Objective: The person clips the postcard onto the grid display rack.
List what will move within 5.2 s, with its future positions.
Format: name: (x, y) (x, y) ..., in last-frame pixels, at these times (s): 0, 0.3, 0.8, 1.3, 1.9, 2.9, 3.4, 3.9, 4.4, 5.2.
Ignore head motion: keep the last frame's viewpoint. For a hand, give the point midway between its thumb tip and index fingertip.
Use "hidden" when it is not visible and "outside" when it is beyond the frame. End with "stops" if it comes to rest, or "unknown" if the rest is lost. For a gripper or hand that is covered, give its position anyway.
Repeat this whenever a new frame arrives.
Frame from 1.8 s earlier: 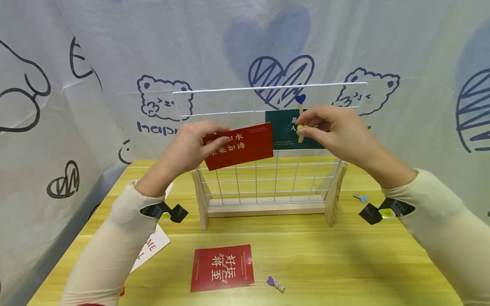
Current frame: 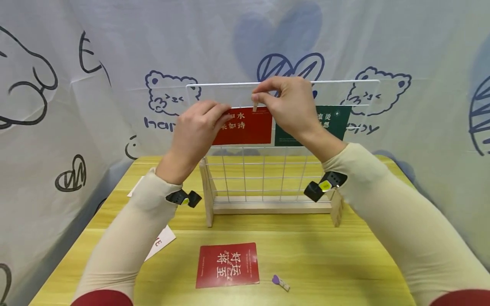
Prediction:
yellow heart clothespin: (255, 102) (249, 99) (245, 101) (245, 104) stops
right hand: (251, 97) (247, 94) (242, 96) (243, 99) (243, 98) (247, 100) (251, 109) (255, 115) (260, 126) (272, 148)

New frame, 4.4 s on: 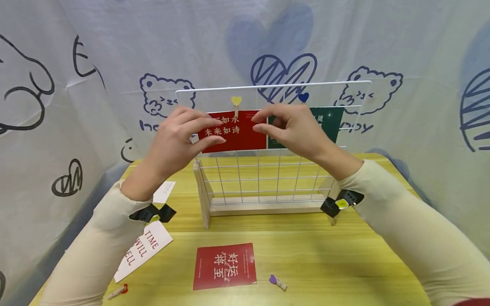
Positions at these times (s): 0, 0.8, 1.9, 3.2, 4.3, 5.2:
left hand: (221, 135) (216, 168) (213, 208) (176, 246) (145, 273) (134, 282)
right hand: (254, 126) (266, 148) (267, 200) (242, 234) (234, 249) (236, 251)

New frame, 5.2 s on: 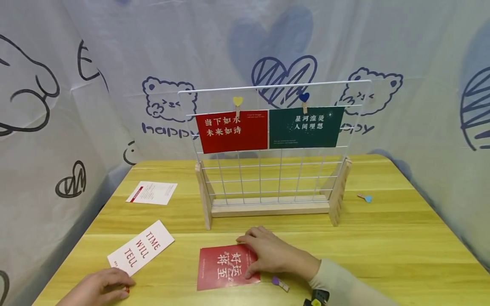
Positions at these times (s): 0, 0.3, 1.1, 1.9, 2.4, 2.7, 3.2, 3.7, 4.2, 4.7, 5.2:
red portrait postcard reading 好运将至: (229, 266) (230, 264) (231, 264) (238, 255) (242, 247) (245, 241) (256, 227) (272, 216) (291, 215) (302, 209) (311, 207)
red heart clothespin: (123, 289) (123, 291) (124, 281) (146, 262) (157, 245) (162, 242) (168, 239) (177, 232) (190, 217) (205, 202) (221, 194)
left hand: (136, 284) (134, 285) (135, 280) (154, 260) (165, 243) (170, 240) (175, 239) (183, 230) (195, 216) (208, 202) (222, 196)
right hand: (239, 252) (240, 252) (241, 252) (247, 239) (252, 228) (256, 222) (266, 216) (282, 198) (293, 195) (301, 189) (307, 185)

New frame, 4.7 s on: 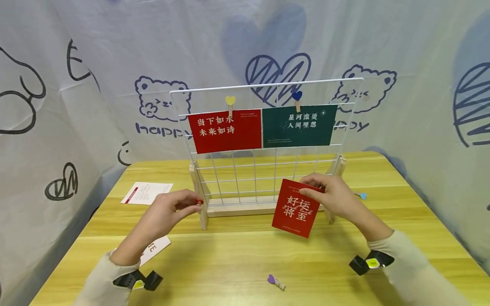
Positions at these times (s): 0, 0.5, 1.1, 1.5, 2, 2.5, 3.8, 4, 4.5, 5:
red portrait postcard reading 好运将至: (296, 208) (305, 206) (312, 197) (311, 193) (310, 189) (308, 188) (305, 180) stops
red heart clothespin: (199, 203) (214, 195) (239, 184) (259, 172) (278, 166) (288, 157) (306, 158) (307, 159) stops
left hand: (203, 203) (217, 196) (237, 188) (256, 174) (274, 168) (283, 158) (303, 155) (304, 155) (306, 153) (309, 155)
right hand: (296, 188) (302, 184) (307, 175) (309, 174) (311, 169) (309, 167) (314, 162) stops

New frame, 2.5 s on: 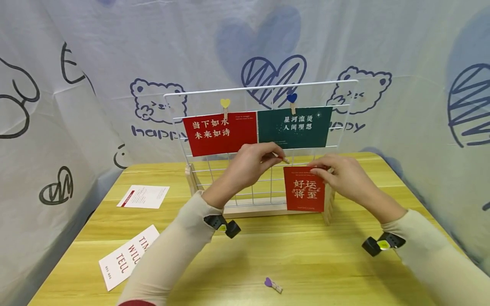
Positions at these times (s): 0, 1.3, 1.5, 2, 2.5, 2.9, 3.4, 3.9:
red heart clothespin: (284, 159) (302, 160) (304, 161) stops
left hand: (279, 160) (299, 157) (300, 157) (302, 155) (306, 157) (307, 157) (306, 158) (301, 156)
right hand: (305, 168) (310, 164) stops

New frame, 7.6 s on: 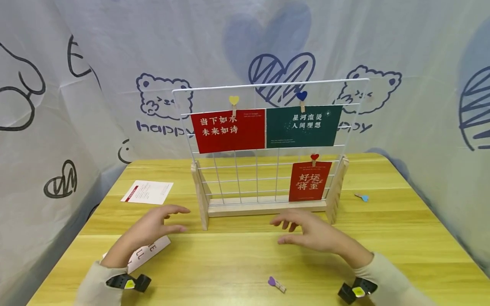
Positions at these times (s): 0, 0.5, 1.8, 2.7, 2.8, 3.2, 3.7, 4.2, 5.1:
white TIME WILL TELL postcard: (143, 253) (143, 253) (143, 253) (140, 254) (140, 254) (145, 253) (152, 251) (159, 248) (177, 238)
purple heart clothespin: (276, 284) (276, 284) (276, 284) (275, 282) (275, 281) (273, 278) (273, 266) (275, 255) (276, 248)
left hand: (190, 216) (177, 219) (164, 228) (165, 233) (165, 232) (169, 227) (171, 220) (176, 219) (183, 204)
right hand: (271, 227) (268, 246) (264, 270) (267, 273) (267, 272) (266, 270) (264, 258) (267, 248) (269, 240)

